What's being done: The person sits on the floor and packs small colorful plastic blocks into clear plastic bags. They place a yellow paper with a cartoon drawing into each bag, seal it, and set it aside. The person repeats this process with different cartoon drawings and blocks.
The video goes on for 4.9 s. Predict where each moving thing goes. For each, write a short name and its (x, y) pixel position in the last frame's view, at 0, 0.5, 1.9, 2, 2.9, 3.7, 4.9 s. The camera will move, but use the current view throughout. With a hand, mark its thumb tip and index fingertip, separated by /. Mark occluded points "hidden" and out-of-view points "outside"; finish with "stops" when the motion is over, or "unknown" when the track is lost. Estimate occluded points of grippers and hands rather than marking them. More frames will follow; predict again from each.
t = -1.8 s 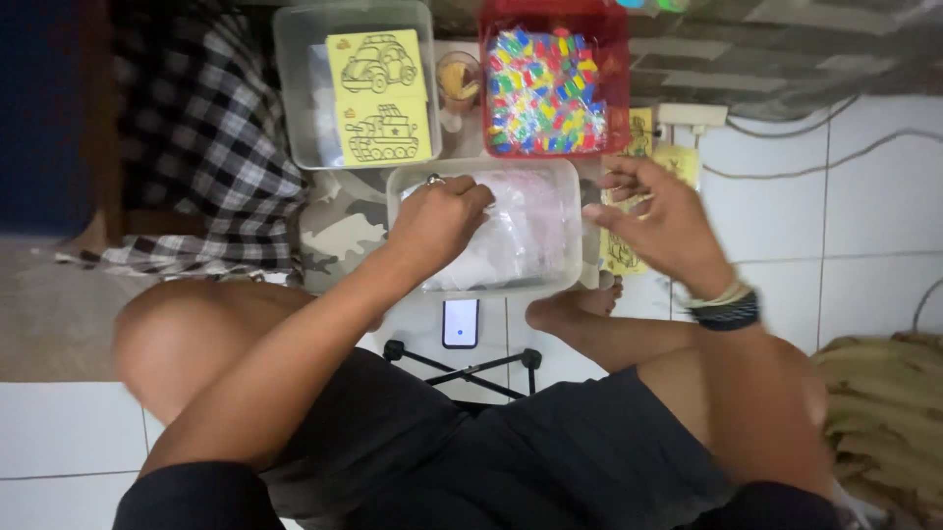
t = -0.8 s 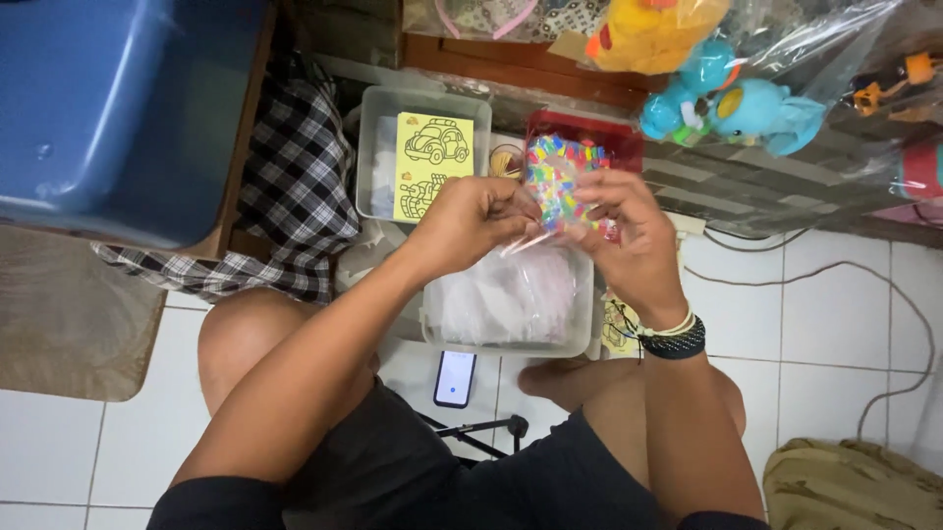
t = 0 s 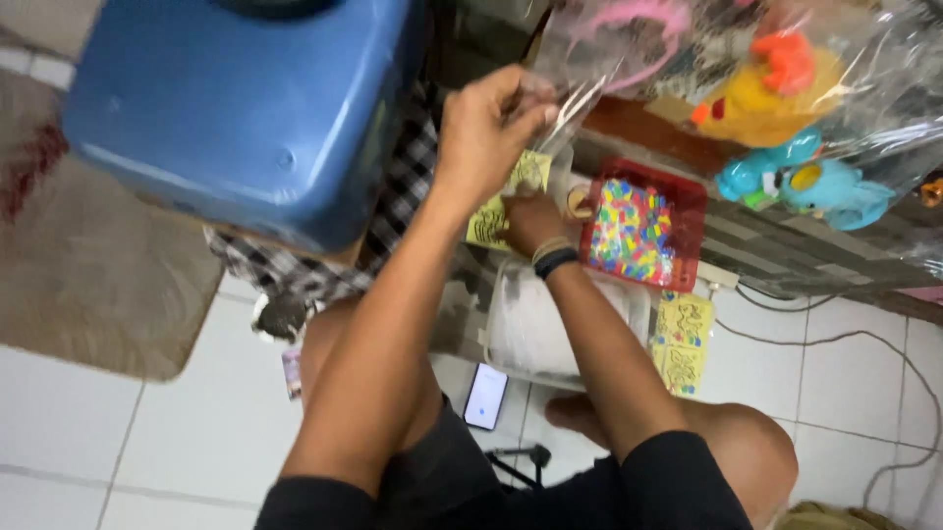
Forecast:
clear plastic bag: (567, 74) (583, 91) (600, 115) (606, 141) (642, 252) (683, 239) (651, 249)
yellow card with tank drawing: (495, 221) (497, 221) (642, 224) (688, 209) (720, 217) (673, 242) (620, 268)
left hand: (552, 113)/(551, 94) (573, 117)/(573, 100) (575, 145)/(579, 120) (588, 168)/(592, 147) (651, 257)/(657, 240) (652, 258)/(652, 246) (643, 254)/(654, 235)
right hand: (496, 237)/(507, 213) (487, 237)/(504, 208) (675, 221)/(701, 198) (726, 220)/(743, 217) (759, 225)/(773, 213) (723, 240)/(736, 229) (696, 235)/(697, 222)

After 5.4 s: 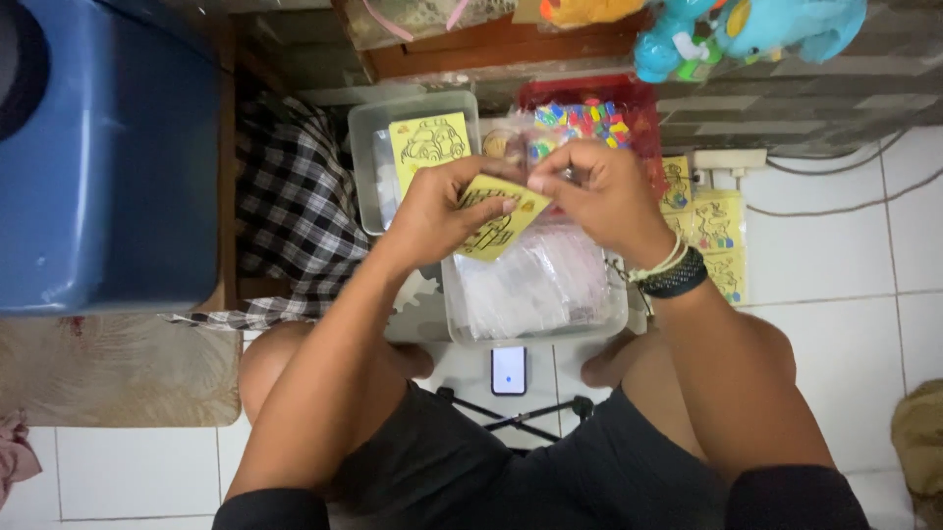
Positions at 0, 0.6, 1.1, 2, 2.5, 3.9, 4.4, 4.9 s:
clear plastic bag: (516, 188) (473, 137) (443, 120) (448, 125) (467, 136) (541, 177) (535, 177) (534, 165)
yellow card with tank drawing: (498, 218) (457, 167) (427, 156) (438, 163) (461, 169) (520, 202) (520, 202) (520, 190)
small packet of colorful blocks: hidden hidden hidden (608, 127) (607, 140) (573, 147) (542, 181) (527, 205)
left hand: (518, 200)/(528, 166) (446, 165)/(456, 151) (413, 155)/(424, 139) (431, 156)/(438, 143) (455, 164)/(461, 147) (510, 197)/(501, 204) (517, 201)/(524, 198) (513, 189)/(518, 177)
right hand: (531, 189)/(530, 179) (614, 154)/(604, 146) (614, 173)/(600, 177) (617, 108)/(633, 111) (605, 119)/(610, 122) (591, 136)/(591, 120) (566, 155)/(553, 141) (577, 151)/(588, 97)

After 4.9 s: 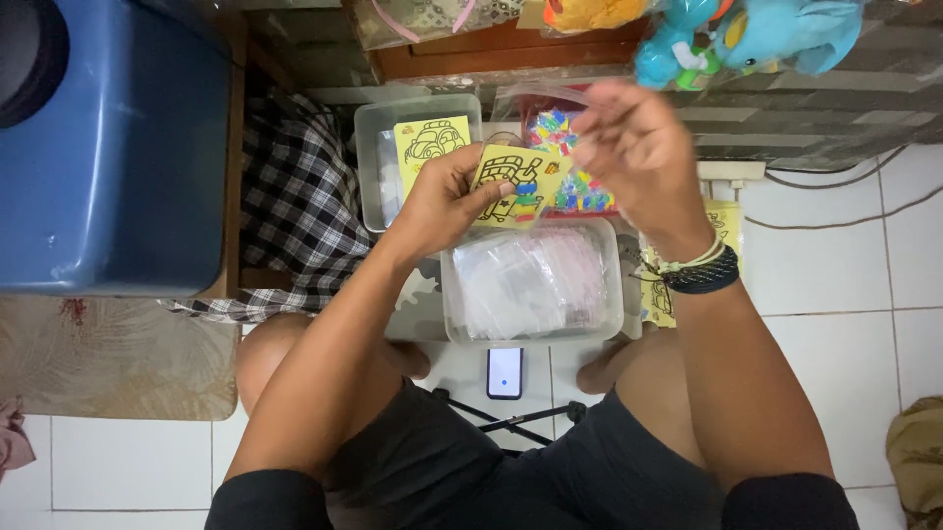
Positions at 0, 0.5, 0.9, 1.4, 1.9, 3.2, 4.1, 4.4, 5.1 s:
clear plastic bag: (533, 162) (430, 90) (437, 94) (429, 91) (424, 93) stops
yellow card with tank drawing: (519, 187) (429, 105) (435, 116) (430, 111) stops
small packet of colorful blocks: (526, 202) (450, 122) (442, 134) (434, 131) stops
left hand: (513, 185)/(517, 174) (426, 101)/(424, 80) (423, 114)/(420, 89) (415, 112)/(414, 92) (411, 110)/(410, 89) (411, 111)/(409, 87) (410, 111)/(407, 98) stops
right hand: (575, 148)/(587, 96) (541, 154)/(536, 146) (499, 177)/(503, 165) (506, 174)/(502, 163) (524, 161)/(508, 161) (511, 153)/(510, 154) (500, 143)/(504, 147) (503, 144)/(501, 143) (519, 141)/(515, 143)

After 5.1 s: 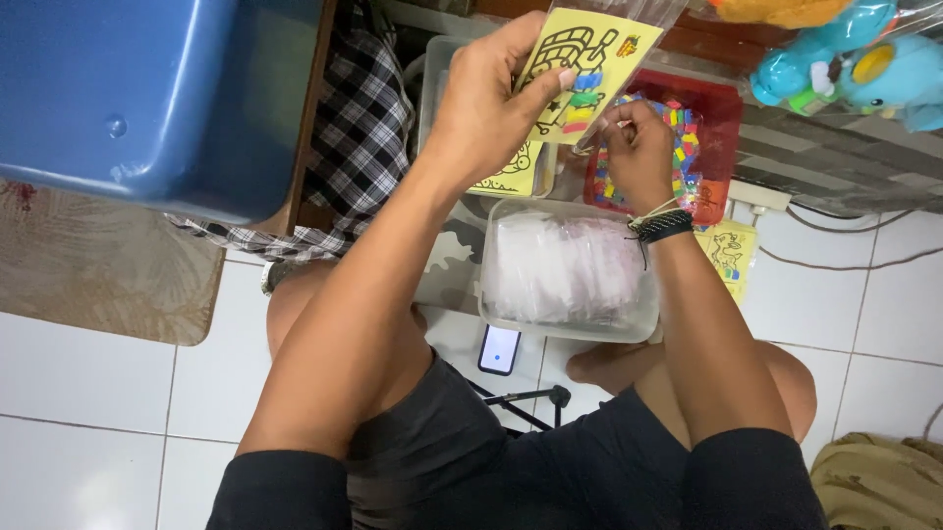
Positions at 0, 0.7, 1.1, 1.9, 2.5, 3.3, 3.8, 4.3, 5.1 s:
clear plastic bag: (595, 62) (597, 64) (593, 65) (636, 85) (679, 180) (657, 167) (666, 164) (661, 186) (653, 169)
yellow card with tank drawing: (586, 78) (589, 82) (585, 79) (605, 117) (634, 196) (625, 195) (636, 188) (643, 204) (627, 195)
small packet of colorful blocks: (582, 102) (585, 106) (582, 104) (603, 138) (631, 204) (627, 211) (642, 204) (647, 216) (640, 211)
thin wooden stick: hidden hidden (584, 143) (727, 139) (724, 174) hidden hidden hidden hidden
left hand: (571, 72)/(578, 52) (573, 76)/(581, 55) (569, 74)/(575, 56) (591, 117)/(593, 112) (624, 192)/(618, 197) (614, 195)/(623, 180) (622, 189)/(638, 166) (644, 172)/(651, 161) (624, 144)/(640, 120)
right hand: (609, 124)/(606, 126) (601, 126)/(603, 122) (567, 149)/(594, 134) (765, 121)/(776, 128) (739, 165)/(758, 169) (825, 150)/(819, 118) (696, 178)/(711, 177) (672, 193)/(681, 194) (696, 154)/(685, 163)

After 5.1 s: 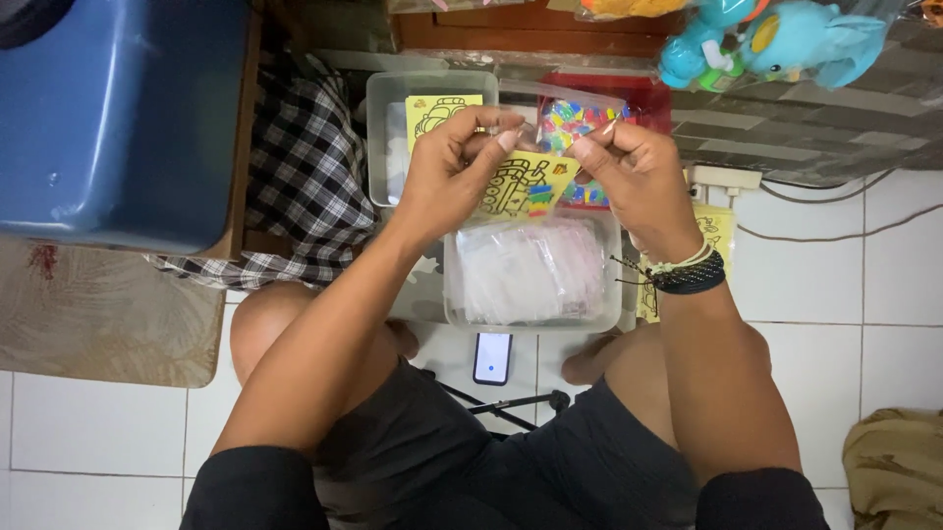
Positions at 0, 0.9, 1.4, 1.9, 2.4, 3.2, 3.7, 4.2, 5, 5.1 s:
clear plastic bag: (542, 159) (543, 154) (518, 166) (519, 168) (523, 172) (530, 162) (523, 167) (526, 167) (566, 182) (579, 182)
yellow card with tank drawing: (525, 185) (525, 187) (515, 169) (519, 168) (523, 172) (530, 162) (523, 167) (526, 167) (566, 182) (579, 182)
small packet of colorful blocks: (539, 199) (540, 207) (530, 186) (532, 180) (539, 184) (548, 182) (544, 186) (543, 180) (569, 198) (577, 199)
left hand: (506, 140)/(517, 117) (527, 165)/(536, 136) (512, 149)/(520, 116) (503, 143)/(506, 126) (498, 149)/(499, 142) (481, 125)/(483, 97) (493, 142)/(494, 96) (501, 146)/(500, 120) (518, 144)/(502, 143) (518, 147)/(503, 148)
right hand: (578, 140)/(576, 150) (583, 134)/(584, 158) (551, 159)/(559, 118) (554, 153)/(554, 133) (557, 156)/(559, 152) (583, 135)/(589, 138) (575, 137)/(584, 145) (567, 146)/(575, 153) (578, 173)/(593, 179) (585, 171)/(597, 176)

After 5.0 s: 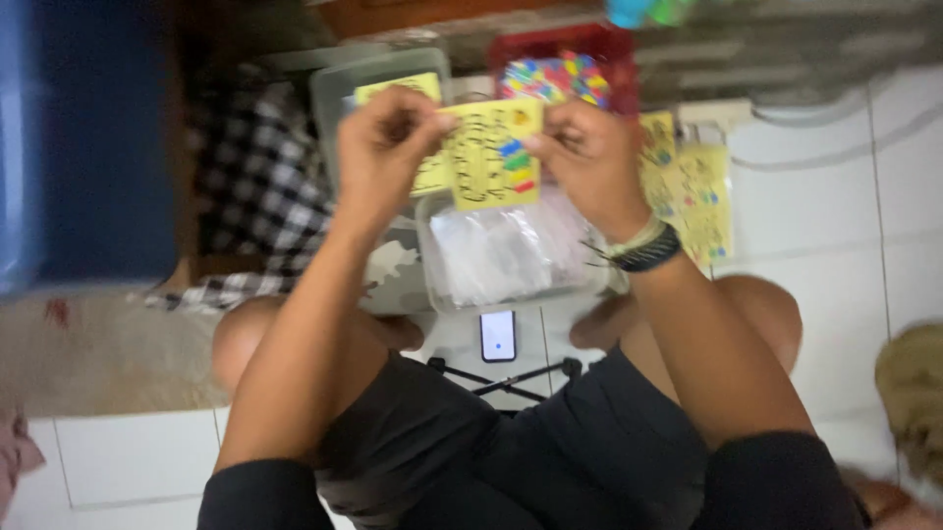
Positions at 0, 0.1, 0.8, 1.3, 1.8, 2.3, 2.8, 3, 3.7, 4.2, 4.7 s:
clear plastic bag: (494, 152) (510, 149) (783, 164) (692, 198) (619, 186) (614, 199) (658, 187) (658, 187) (658, 187) hidden hidden
yellow card with tank drawing: (494, 152) (510, 149) (783, 164) (692, 198) (619, 186) (614, 199) (658, 187) (658, 187) (658, 187) hidden hidden
small packet of colorful blocks: (517, 166) (525, 166) (774, 179) (699, 211) (629, 202) hidden hidden hidden hidden hidden hidden
clear plastic bag: hidden hidden hidden hidden hidden hidden hidden hidden (541, 208) (508, 149) (494, 165)
left hand: (453, 119)/(435, 120) (453, 121)/(438, 125) (425, 121)/(420, 127) (435, 133)/(433, 141) (468, 159)/(465, 154) (467, 184)/(466, 172) (499, 243)/(496, 232) (501, 240)/(491, 239) (496, 229)/(502, 221) (470, 186)/(476, 180) (485, 198)/(495, 176)
right hand: (522, 138)/(538, 141) (528, 135)/(541, 137) (788, 152)/(804, 160) (708, 195)/(710, 198) (634, 183)/(638, 184) (627, 196)/(629, 201) (677, 139)/(672, 145) (693, 126)/(688, 126) (546, 244)/(554, 167) (541, 125)/(544, 108) (495, 139)/(500, 124)

